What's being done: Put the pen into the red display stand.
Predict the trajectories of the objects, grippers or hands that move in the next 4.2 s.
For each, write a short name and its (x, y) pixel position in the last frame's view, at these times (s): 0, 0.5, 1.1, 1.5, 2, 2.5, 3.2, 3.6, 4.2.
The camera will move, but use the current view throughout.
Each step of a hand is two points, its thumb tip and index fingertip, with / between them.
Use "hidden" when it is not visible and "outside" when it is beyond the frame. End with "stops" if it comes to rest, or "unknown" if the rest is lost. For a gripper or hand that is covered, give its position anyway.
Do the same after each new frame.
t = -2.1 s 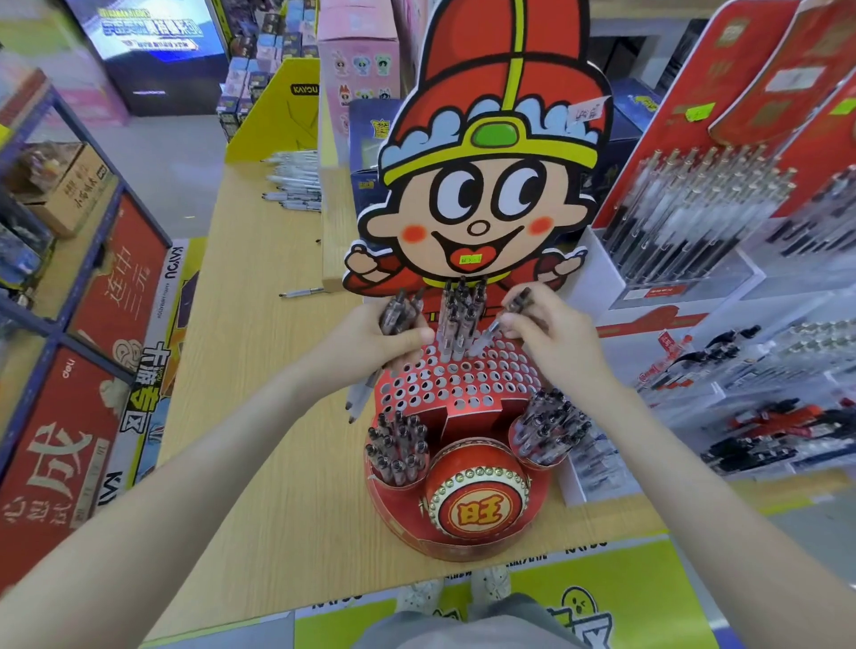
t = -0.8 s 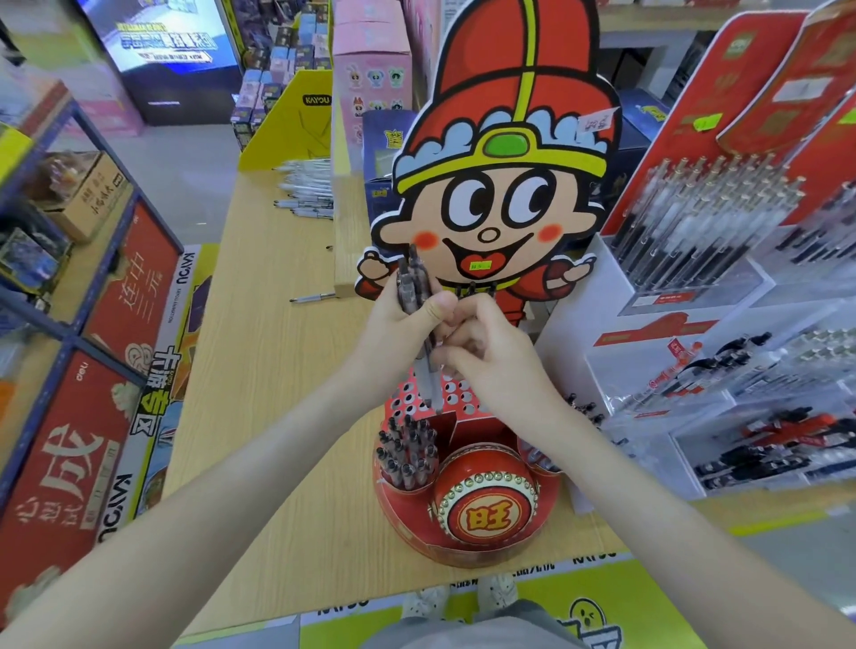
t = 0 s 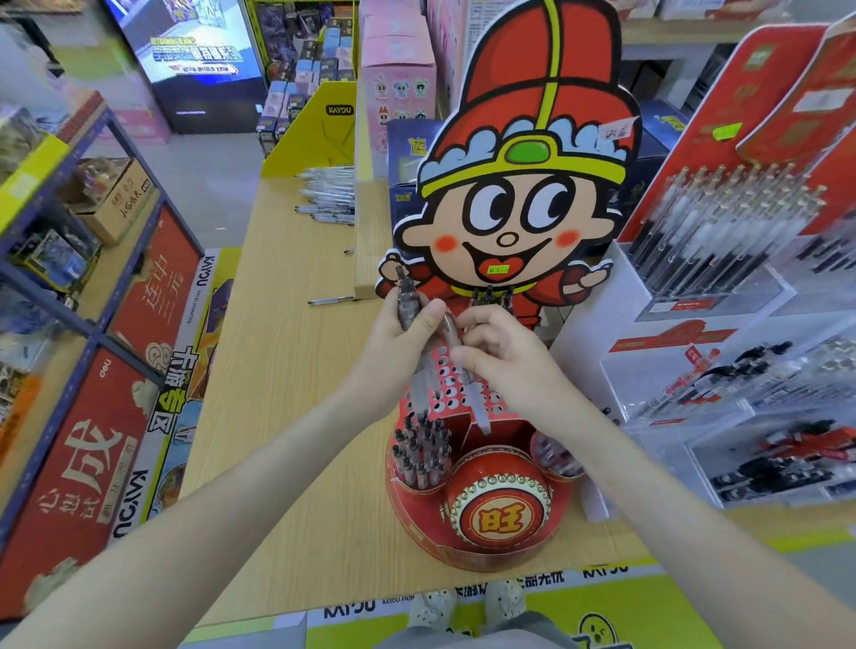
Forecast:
small bunch of black-and-clear pens: (415, 335) (382, 345) (392, 352) (399, 351) (424, 343) (409, 349) (401, 347) (409, 345) (432, 343)
black-and-clear pen: (465, 372) (498, 338) (486, 348) (483, 348) hidden hidden hidden hidden hidden
black-and-clear pen: hidden (404, 341) (414, 345) (418, 341) (454, 334) (528, 327) (503, 344) stops
left hand: (443, 298)/(436, 308) (399, 301)/(417, 311) (415, 313)/(431, 317) (424, 316)/(438, 319) (458, 306)/(476, 305) (444, 311)/(455, 318) (429, 309)/(443, 313) (435, 305)/(450, 312) (470, 305)/(483, 314)
right hand: (448, 350)/(452, 324) (500, 337)/(504, 321) (492, 340)/(491, 334) (481, 350)/(486, 357) (449, 355)/(469, 330) (515, 340)/(517, 324) (501, 354)/(499, 343) (507, 331)/(508, 322) (498, 341)/(516, 325)

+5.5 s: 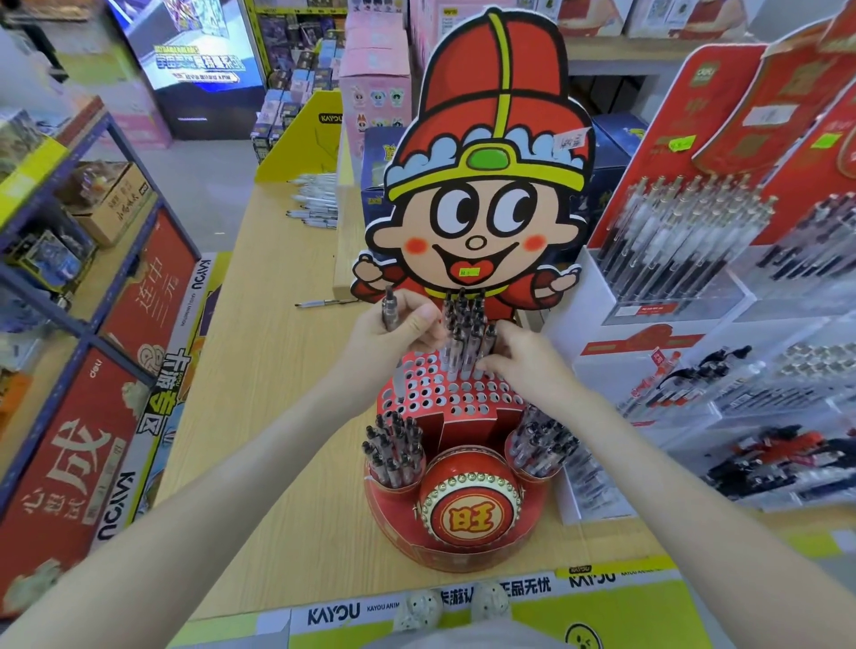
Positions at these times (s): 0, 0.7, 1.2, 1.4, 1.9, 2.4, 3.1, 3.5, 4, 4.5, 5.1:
black-and-clear pen: hidden (482, 351) (491, 345) (500, 335) (529, 318) (515, 314) (493, 323) (491, 325) hidden hidden hidden
left hand: (433, 308)/(439, 320) (469, 339)/(454, 326) (465, 379)/(460, 376) (463, 371)/(455, 366) (464, 355)/(437, 296) (464, 362)/(446, 309) (457, 350)/(449, 281) (453, 349)/(453, 289) (406, 359)/(405, 306) (219, 431)/(222, 382) (144, 310)/(161, 281)
right hand: (476, 359)/(484, 347) (468, 359)/(470, 344) (482, 346)/(477, 330) (503, 328)/(504, 319) (531, 311)/(531, 304) (523, 306)/(517, 308) (499, 313)/(491, 289) (496, 318)/(491, 285) (475, 324)/(476, 284) (226, 449)/(232, 416) (198, 364)/(228, 344)

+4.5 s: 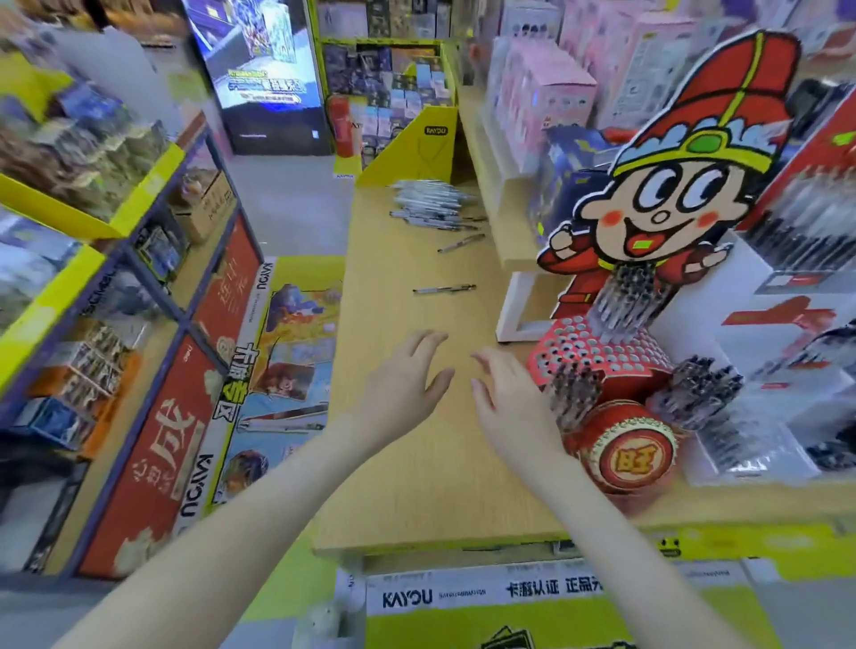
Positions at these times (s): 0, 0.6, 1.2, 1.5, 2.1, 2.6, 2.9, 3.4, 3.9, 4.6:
large bunch of black-and-clear pens: (435, 221) (435, 221) (435, 221) (435, 221) (432, 227) (433, 241) (432, 244) (436, 236) (427, 219) (416, 157)
black-and-clear pen: (444, 289) (444, 289) (444, 289) (453, 267) (469, 237) hidden hidden hidden hidden hidden
left hand: (451, 366)/(443, 328) (327, 280)/(335, 257) (382, 223)/(384, 209) (411, 234)/(415, 221) (428, 236)/(429, 235) (453, 244)/(450, 260) (440, 259)/(450, 261) (425, 251)/(447, 252) (418, 238)/(426, 240) (426, 174)/(424, 176)
right hand: (471, 375)/(468, 351) (363, 330)/(383, 316) (427, 279)/(453, 283) (444, 270)/(469, 277) (455, 243)/(476, 240) (448, 248)/(447, 245) (451, 247)/(451, 251) (451, 233)/(455, 232) (456, 220)/(452, 210) (427, 238)/(411, 229)

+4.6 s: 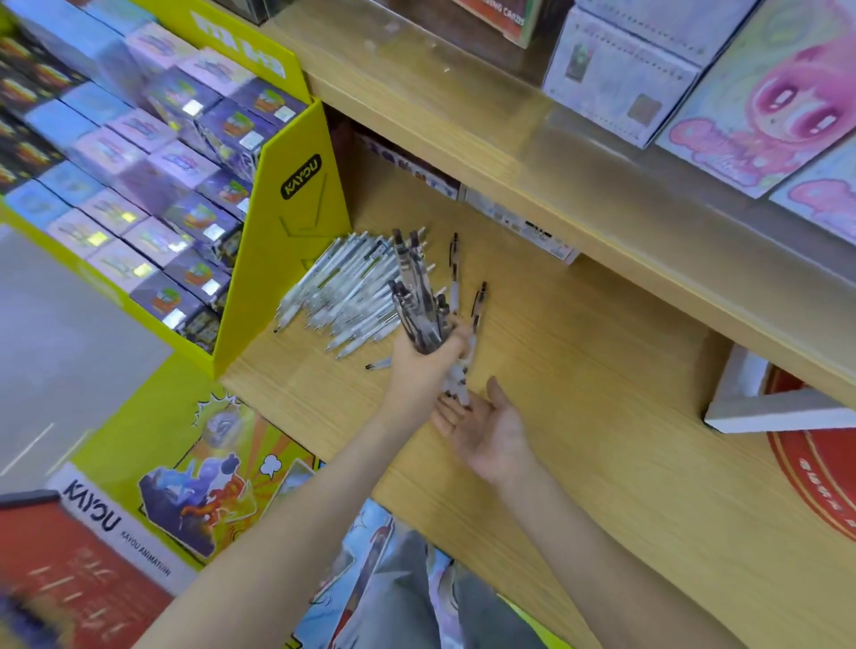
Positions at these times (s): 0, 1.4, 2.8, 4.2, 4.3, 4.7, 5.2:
large bunch of black-and-clear pens: (428, 318) (428, 357) (406, 336) outside outside outside outside
black-and-clear pen: (475, 321) (449, 374) hidden hidden hidden hidden hidden
left hand: (470, 329)/(467, 335) (447, 362)/(445, 367) (425, 343)/(418, 338) outside outside outside outside
right hand: (484, 380)/(443, 388) (450, 375)/(448, 374) (435, 355)/(430, 329) outside outside outside outside

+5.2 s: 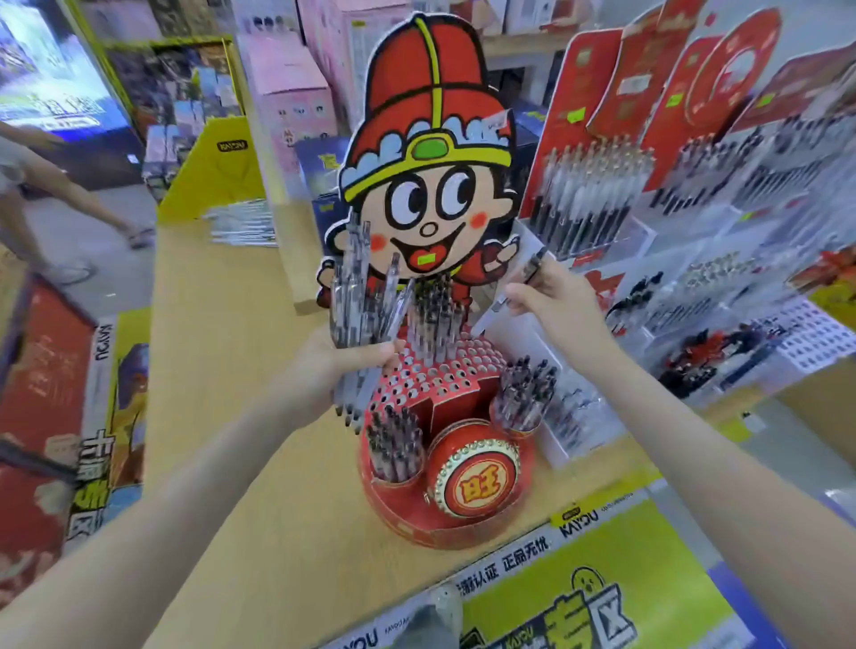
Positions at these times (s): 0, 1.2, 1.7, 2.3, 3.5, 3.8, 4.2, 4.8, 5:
large bunch of black-and-clear pens: (361, 328) (393, 309) (387, 311) (413, 296) (389, 295) (386, 299) (413, 290) (344, 313) (349, 313)
black-and-clear pen: (508, 294) (462, 295) (450, 321) hidden hidden hidden hidden hidden hidden
black-and-clear pen: hidden hidden hidden (448, 293) (464, 305) (458, 312) hidden hidden hidden
black-and-clear pen: hidden hidden hidden hidden hidden hidden (450, 281) (463, 328) (448, 339)
left hand: (405, 363)/(399, 346) (447, 330)/(412, 348) (441, 331)/(402, 349) (445, 332)/(438, 318) (427, 319)/(424, 319) (420, 323)/(419, 332) (448, 327)/(443, 320) (380, 331)/(382, 322) (384, 333)/(382, 327)
right hand: (509, 289)/(513, 284) (459, 295)/(470, 294) (457, 313)/(448, 313) (458, 278)/(445, 283) (467, 299)/(458, 288) (460, 304)/(460, 299) (440, 290)/(442, 287) (465, 322)/(456, 307) (454, 331)/(438, 322)

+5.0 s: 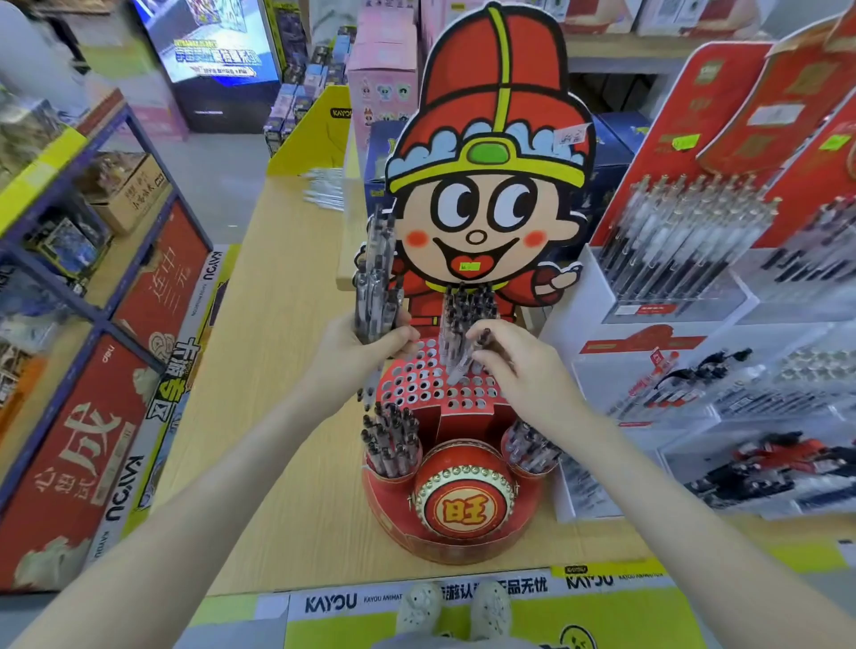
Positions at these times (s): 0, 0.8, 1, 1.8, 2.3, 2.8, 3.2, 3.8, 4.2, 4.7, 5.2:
large bunch of black-and-clear pens: (377, 301) (441, 309) (448, 312) (420, 320) (409, 321) (429, 326) (465, 326) (425, 313) (416, 321) (427, 329) (449, 333)
black-and-clear pen: hidden (456, 324) (469, 329) (497, 339) (477, 349) hidden hidden hidden hidden hidden hidden
black-and-clear pen: hidden hidden hidden hidden hidden hidden (505, 316) (553, 339) (495, 354) (490, 351) hidden
left hand: (405, 331)/(406, 323) (451, 361)/(455, 346) (463, 357)/(472, 335) (442, 351)/(421, 353) (434, 345)/(414, 356) (451, 354)/(438, 354) (491, 356)/(483, 360) (438, 345)/(448, 343) (427, 350)/(438, 353) (435, 360)/(446, 361) (463, 370)/(455, 373)
right hand: (478, 348)/(464, 334) (449, 322)/(452, 300) (475, 318)/(475, 297) (509, 322)/(506, 314) (478, 334)/(476, 316) (467, 338)/(485, 314) (499, 334)/(498, 330) (573, 315)/(581, 314) (486, 349)/(503, 344) (478, 347)/(500, 324) (486, 327)/(484, 317)

